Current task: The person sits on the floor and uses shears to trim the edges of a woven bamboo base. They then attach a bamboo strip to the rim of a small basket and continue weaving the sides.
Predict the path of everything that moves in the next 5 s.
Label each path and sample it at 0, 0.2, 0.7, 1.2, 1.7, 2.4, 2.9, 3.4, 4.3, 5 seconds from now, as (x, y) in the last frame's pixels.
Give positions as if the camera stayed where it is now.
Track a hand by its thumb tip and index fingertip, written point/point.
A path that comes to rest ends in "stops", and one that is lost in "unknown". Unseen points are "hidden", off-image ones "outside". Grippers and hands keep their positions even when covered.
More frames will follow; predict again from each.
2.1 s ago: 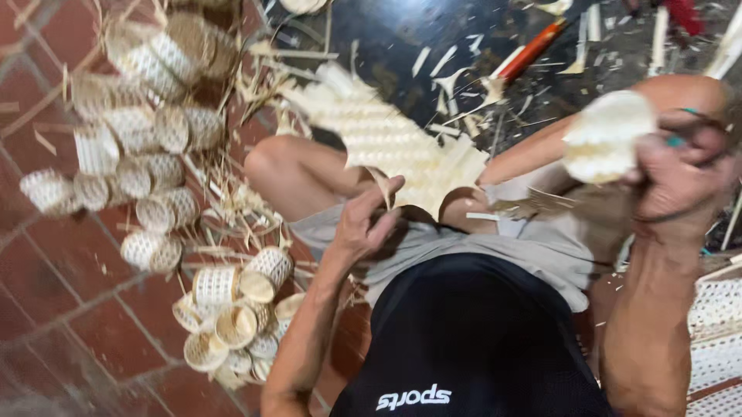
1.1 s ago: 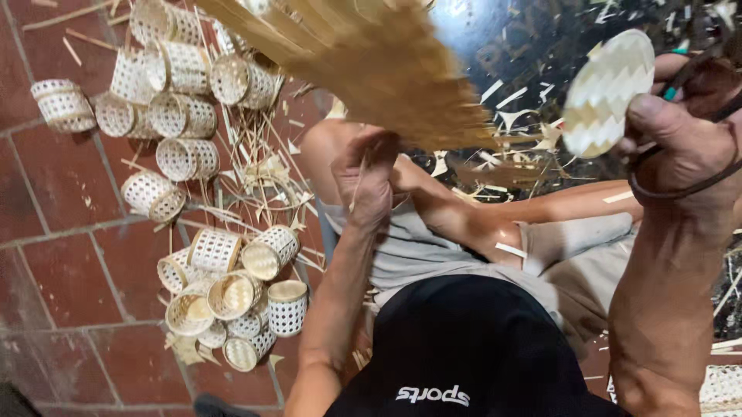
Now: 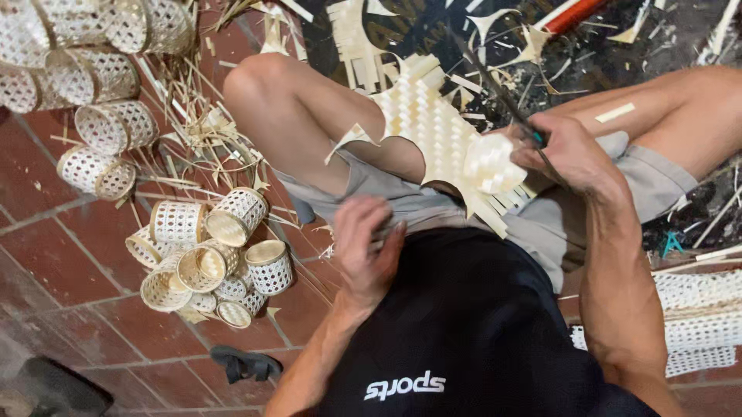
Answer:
large metal shears: (510, 107) (588, 92) (594, 87) (528, 99) (539, 106) (601, 85) (582, 35) (558, 120) (575, 124) (580, 138)
round woven bamboo template disc: (495, 163) (528, 134) (507, 138) (485, 151) (476, 160) (506, 174) (503, 126) outside (531, 54) (521, 87)
woven bamboo sheet with cutouts: (431, 133) (431, 133) (436, 95) (448, 93) (433, 96) (474, 113) (461, 75) outside (466, 42) (430, 73)
left hand: (396, 225)/(378, 206) (426, 189)/(440, 185) (460, 171)/(466, 146) (461, 204)/(475, 166) (451, 178)/(466, 167) (467, 195)/(485, 152) (487, 126)/(493, 100) outside (516, 64)/(519, 48) (512, 94)/(502, 59)
right hand: (514, 159)/(514, 139) (550, 134)/(559, 120) (540, 139)/(548, 120) (509, 148)/(534, 126) (544, 156)/(571, 121) (550, 172)/(557, 125) (568, 98)/(588, 63) (506, 159)/(507, 113) (561, 179)/(513, 165) (552, 185)/(528, 187)

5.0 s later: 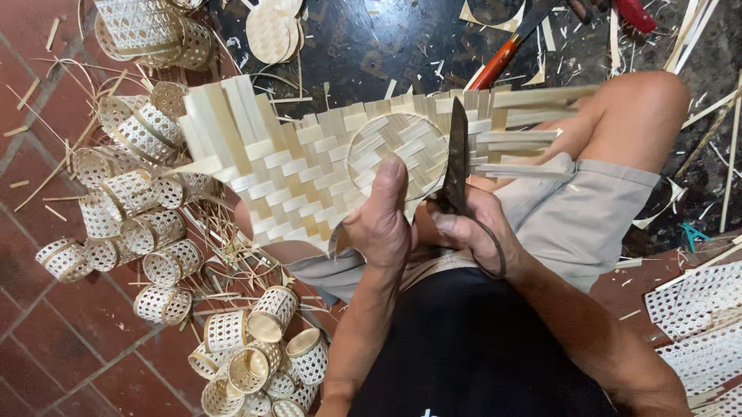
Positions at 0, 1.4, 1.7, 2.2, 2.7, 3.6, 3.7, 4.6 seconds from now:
large metal shears: (456, 180) (453, 197) (456, 194) (464, 210) (476, 211) (476, 225) (480, 229) (468, 242)
round woven bamboo template disc: (398, 158) (389, 187) (393, 193) (402, 205) (419, 219) (419, 236) (423, 241) (421, 265)
woven bamboo sheet with cutouts: (330, 168) (306, 183) (296, 183) (315, 181) (337, 167) (353, 157) (366, 157) (403, 173)
left hand: (389, 166)/(380, 143) (382, 195)/(377, 178) (382, 197)/(383, 185) (396, 209)/(398, 196) (410, 221)/(411, 201) (417, 235)/(419, 213) (417, 240)/(417, 220) (424, 267)/(435, 233)
right hand: (443, 220)/(439, 225) (450, 255)/(447, 252) (459, 260)/(440, 247) (465, 260)/(469, 256) (488, 270)/(478, 255) (489, 263)/(472, 252) (489, 268)/(472, 249) (507, 276)/(496, 265)

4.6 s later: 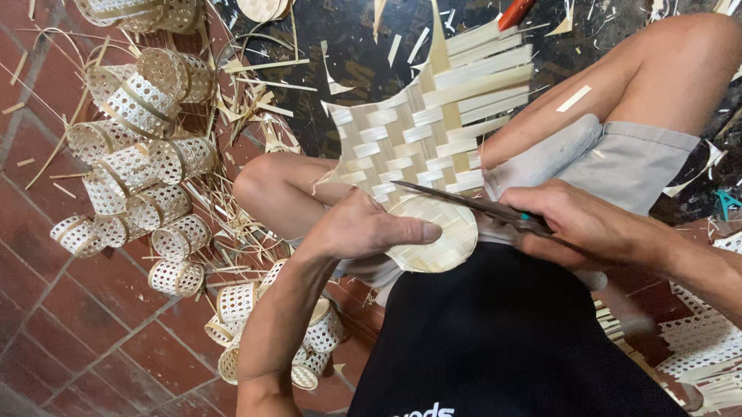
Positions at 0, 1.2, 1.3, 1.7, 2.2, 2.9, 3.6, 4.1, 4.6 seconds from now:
large metal shears: (481, 206) (501, 105) (517, 92) (611, 109) (552, 111) (462, 165) (455, 159) (454, 164) (457, 175)
round woven bamboo template disc: (431, 232) (420, 176) (423, 172) (442, 118) (385, 111) (395, 132) (389, 154) (386, 164) (384, 173)
woven bamboo sheet with cutouts: (412, 133) (397, 74) (403, 76) (494, 11) (434, 16) (477, 37) (492, 61) (500, 89) (508, 117)
left hand: (434, 233)/(446, 197) (433, 177)/(437, 156) (414, 174)/(435, 137) (436, 171)/(439, 134) (388, 116)/(380, 96) (401, 134)/(399, 120) (396, 162)/(391, 138) (392, 170)/(394, 156) (391, 185)/(397, 162)
right hand: (521, 241)/(510, 229) (455, 173)/(456, 138) (461, 170)/(467, 133) (478, 146)/(505, 108) (451, 161)/(458, 123) (459, 215)/(444, 193) (447, 221)/(450, 209) (459, 230)/(467, 219) (466, 234)/(471, 225)

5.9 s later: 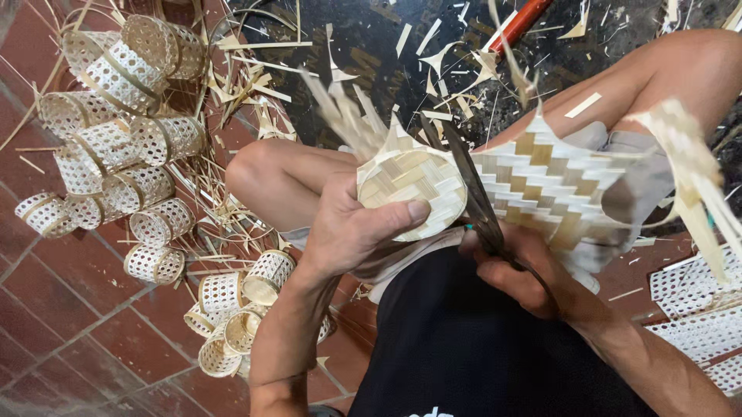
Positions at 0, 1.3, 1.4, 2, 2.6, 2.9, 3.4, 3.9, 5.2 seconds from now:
large metal shears: (478, 203) (478, 210) (478, 210) (463, 211) (475, 207) (474, 207) (539, 219) (489, 80) (486, 159)
round woven bamboo template disc: (413, 195) (410, 209) (409, 209) (414, 222) (418, 223) (415, 223) (390, 196) (421, 179) (390, 89)
woven bamboo sheet with cutouts: (539, 185) (527, 209) (526, 205) (520, 196) (509, 188) (509, 189) (481, 178) (445, 122) (434, 53)
left hand: (420, 207)/(432, 180) (414, 225)/(428, 201) (415, 228)/(428, 204) (413, 245)/(428, 227) (416, 247)/(425, 235) (414, 246)/(413, 239) (392, 220)/(406, 195) (420, 199)/(433, 176) (404, 98)/(393, 67)
right hand: (486, 271)/(471, 255) (494, 283)/(474, 265) (493, 281)/(474, 263) (490, 272)/(467, 246) (510, 261)/(490, 236) (509, 261)/(485, 231) (581, 248)/(543, 229) (452, 172)/(455, 136) (486, 231)/(470, 206)

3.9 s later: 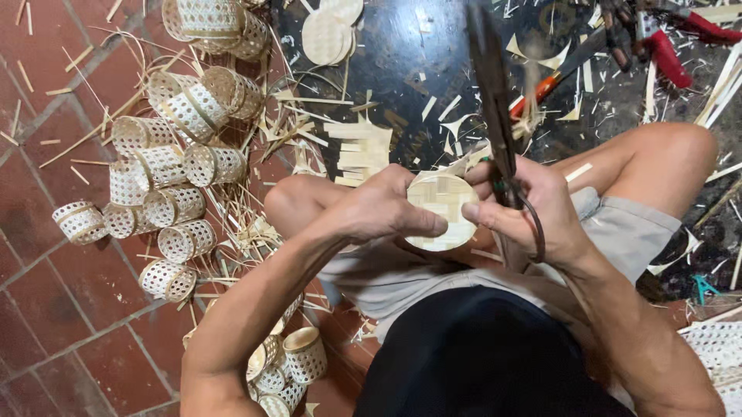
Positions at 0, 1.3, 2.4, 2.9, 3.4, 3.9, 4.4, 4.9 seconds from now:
large metal shears: (501, 139) (494, 206) (504, 203) (512, 212) (514, 220) (511, 219) (548, 215) (549, 128)
round woven bamboo template disc: (441, 212) (423, 138) (448, 185) (452, 203) (451, 215) (453, 221) (444, 216) (465, 177)
woven bamboo sheet with cutouts: (464, 168) (455, 120) (425, 125) (434, 122) (415, 124) (418, 121) (446, 131) (417, 115)
left hand: (439, 228)/(450, 212) (434, 145)/(426, 123) (465, 190)/(465, 166) (468, 215)/(473, 188) (467, 228)/(474, 212) (469, 232)/(478, 223) (454, 231)/(461, 214) (436, 177)/(445, 180)
right hand: (467, 207)/(471, 179) (492, 268)/(478, 246) (499, 254)/(487, 233) (518, 259)/(495, 230) (526, 260)/(509, 235) (528, 258)/(512, 233) (539, 233)/(530, 222) (493, 173)/(504, 154)

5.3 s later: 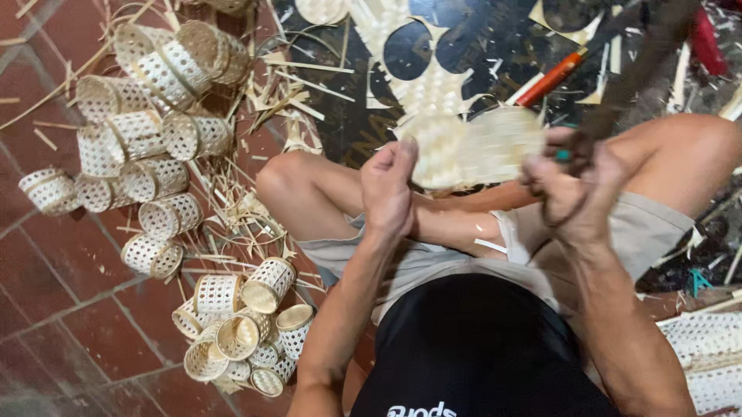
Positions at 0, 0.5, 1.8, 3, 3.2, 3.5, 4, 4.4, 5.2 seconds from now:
large metal shears: (603, 116) (653, 173) (698, 235) (632, 176) (649, 161) (639, 145) (731, 93) (703, 136) (580, 155)
round woven bamboo template disc: (502, 145) (570, 173) (586, 211) (547, 209) (559, 200) (558, 211) (495, 172) (502, 161) (487, 205)
woven bamboo sheet with cutouts: (427, 87) (427, 87) (511, 176) (529, 225) (542, 219) (544, 236) (538, 188) (532, 138) (508, 179)
round woven bamboo base disc: (438, 151) outside (336, 39) stops
left hand: (410, 136)/(423, 150) (383, 72)/(378, 63) (473, 188)/(475, 187) (488, 218)/(492, 223) (495, 251)/(496, 218) (492, 205)/(511, 148) (467, 180)/(472, 180) (466, 191)/(482, 175) (468, 210)/(476, 200)
right hand: (536, 160)/(547, 141) (587, 188)/(594, 185) (629, 238)/(646, 219) (577, 218)/(606, 188) (601, 201)/(624, 184) (615, 203)/(623, 173) (665, 140)/(679, 117) (572, 177)/(608, 151) (536, 201)/(563, 183)

